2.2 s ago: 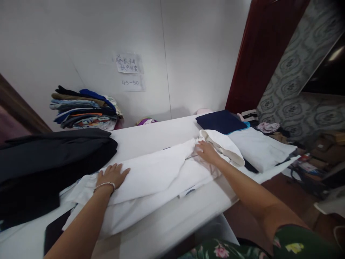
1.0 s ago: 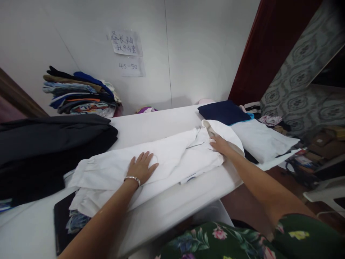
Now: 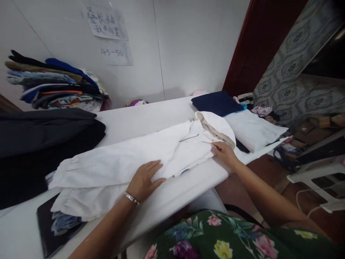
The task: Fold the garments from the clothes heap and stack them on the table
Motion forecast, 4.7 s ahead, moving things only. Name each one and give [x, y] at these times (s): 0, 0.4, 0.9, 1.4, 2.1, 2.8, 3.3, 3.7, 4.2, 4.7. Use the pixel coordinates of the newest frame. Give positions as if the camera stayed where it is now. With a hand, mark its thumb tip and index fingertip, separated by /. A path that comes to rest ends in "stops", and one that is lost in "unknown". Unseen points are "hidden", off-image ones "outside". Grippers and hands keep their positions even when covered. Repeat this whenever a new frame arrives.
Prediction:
white hooded jacket with denim hem: [148, 160] [149, 160] [148, 161] [147, 160] [146, 160] [145, 159] [141, 162] [140, 164] [143, 165] [146, 165]
left hand: [163, 177]/[162, 165] [160, 180]/[163, 167] [155, 180]/[163, 169] [157, 180]/[163, 168] [157, 180]/[162, 169] [158, 180]/[162, 168] [158, 180]/[162, 169] [160, 179]/[161, 168] [159, 147]/[157, 149] [172, 130]/[174, 127]
right hand: [213, 148]/[210, 145] [214, 145]/[212, 145] [212, 145]/[206, 140] [207, 134]/[204, 132] [200, 133]/[202, 134] [215, 123]/[217, 123] [181, 114]/[183, 114] [163, 155]/[156, 149] [209, 140]/[206, 134] [209, 140]/[207, 133]

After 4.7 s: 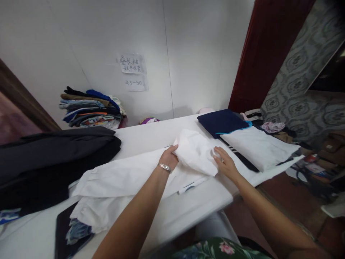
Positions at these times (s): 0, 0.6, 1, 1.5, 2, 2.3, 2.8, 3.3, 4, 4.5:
left hand: [179, 146]/[181, 143] [186, 145]/[191, 135] [188, 144]/[193, 137] [189, 146]/[186, 136] [193, 145]/[187, 137] [186, 147]/[178, 138] [192, 147]/[192, 147] [184, 146]/[183, 149] [168, 137]/[167, 138] [167, 143]/[167, 140]
right hand: [214, 156]/[212, 149] [197, 139]/[188, 148] [195, 146]/[191, 151] [194, 149]/[191, 155] [192, 153]/[193, 156] [203, 144]/[207, 147] [204, 137]/[205, 139] [197, 173]/[194, 156] [198, 175]/[191, 166] [211, 168]/[206, 168]

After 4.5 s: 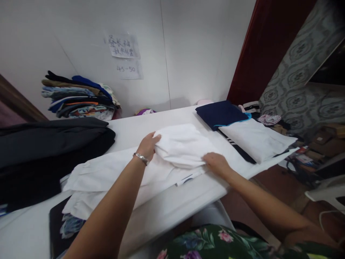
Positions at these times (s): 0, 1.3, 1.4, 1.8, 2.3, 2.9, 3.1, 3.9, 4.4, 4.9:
white hooded jacket with denim hem: [148, 173] [149, 171] [150, 171] [148, 171] [149, 169] [151, 166] [162, 167] [190, 160] [187, 159] [186, 161]
left hand: [164, 136]/[163, 133] [149, 152]/[150, 154] [149, 154]/[150, 156] [149, 154]/[151, 156] [171, 165]/[168, 154] [171, 166]/[166, 154] [177, 167]/[171, 154] [178, 175]/[177, 164] [129, 183]/[125, 190] [123, 179]/[119, 177]
right hand: [208, 161]/[204, 160] [180, 135]/[181, 131] [181, 134]/[182, 130] [175, 155]/[172, 145] [175, 160]/[172, 150] [200, 144]/[204, 137] [204, 143]/[204, 139] [193, 159]/[189, 150] [189, 161]/[186, 152] [185, 162]/[181, 152]

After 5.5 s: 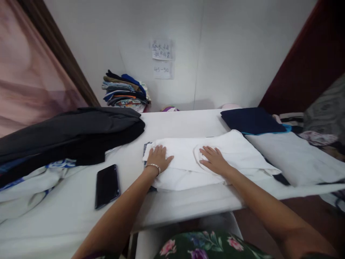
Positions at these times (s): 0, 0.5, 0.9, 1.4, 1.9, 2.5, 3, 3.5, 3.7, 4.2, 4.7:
white hooded jacket with denim hem: [202, 161] [193, 158] [193, 159] [191, 159] [192, 158] [190, 159] [192, 163] [195, 165] [198, 163] [204, 160] [203, 162]
right hand: [201, 161]/[199, 150] [198, 161]/[198, 149] [198, 161]/[198, 149] [228, 162]/[227, 150] unknown

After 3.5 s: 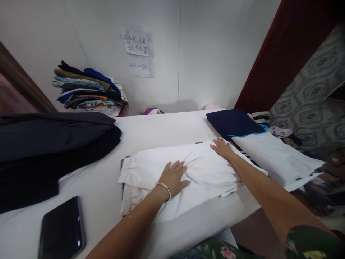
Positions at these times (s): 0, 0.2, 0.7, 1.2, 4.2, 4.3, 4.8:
white hooded jacket with denim hem: [186, 176] [190, 175] [195, 171] [195, 173] [219, 165] stops
left hand: [189, 182]/[188, 168] [190, 182]/[188, 168] [183, 180]/[181, 167] [134, 170]/[120, 169] [214, 159]/[205, 148] [217, 163]/[206, 150] [217, 164]/[209, 151]
right hand: [211, 145]/[212, 140] [206, 149]/[204, 143] [192, 167]/[189, 158] [190, 166]/[188, 157] unknown

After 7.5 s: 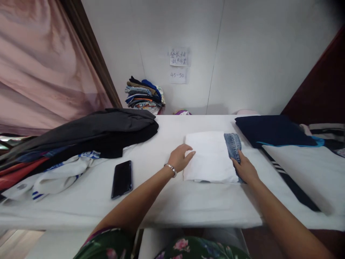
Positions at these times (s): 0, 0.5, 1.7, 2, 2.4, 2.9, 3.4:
left hand: [194, 152]/[193, 151] [205, 150]/[201, 143] [210, 145]/[205, 139] [209, 145]/[205, 139] [201, 142]/[196, 137] [195, 153]/[187, 148] [199, 163]/[193, 155]
right hand: [232, 157]/[237, 150] [220, 146]/[220, 136] [219, 141]/[223, 136] [224, 150]/[226, 142] [225, 152]/[227, 144] [238, 165]/[239, 156] [223, 176]/[222, 161]

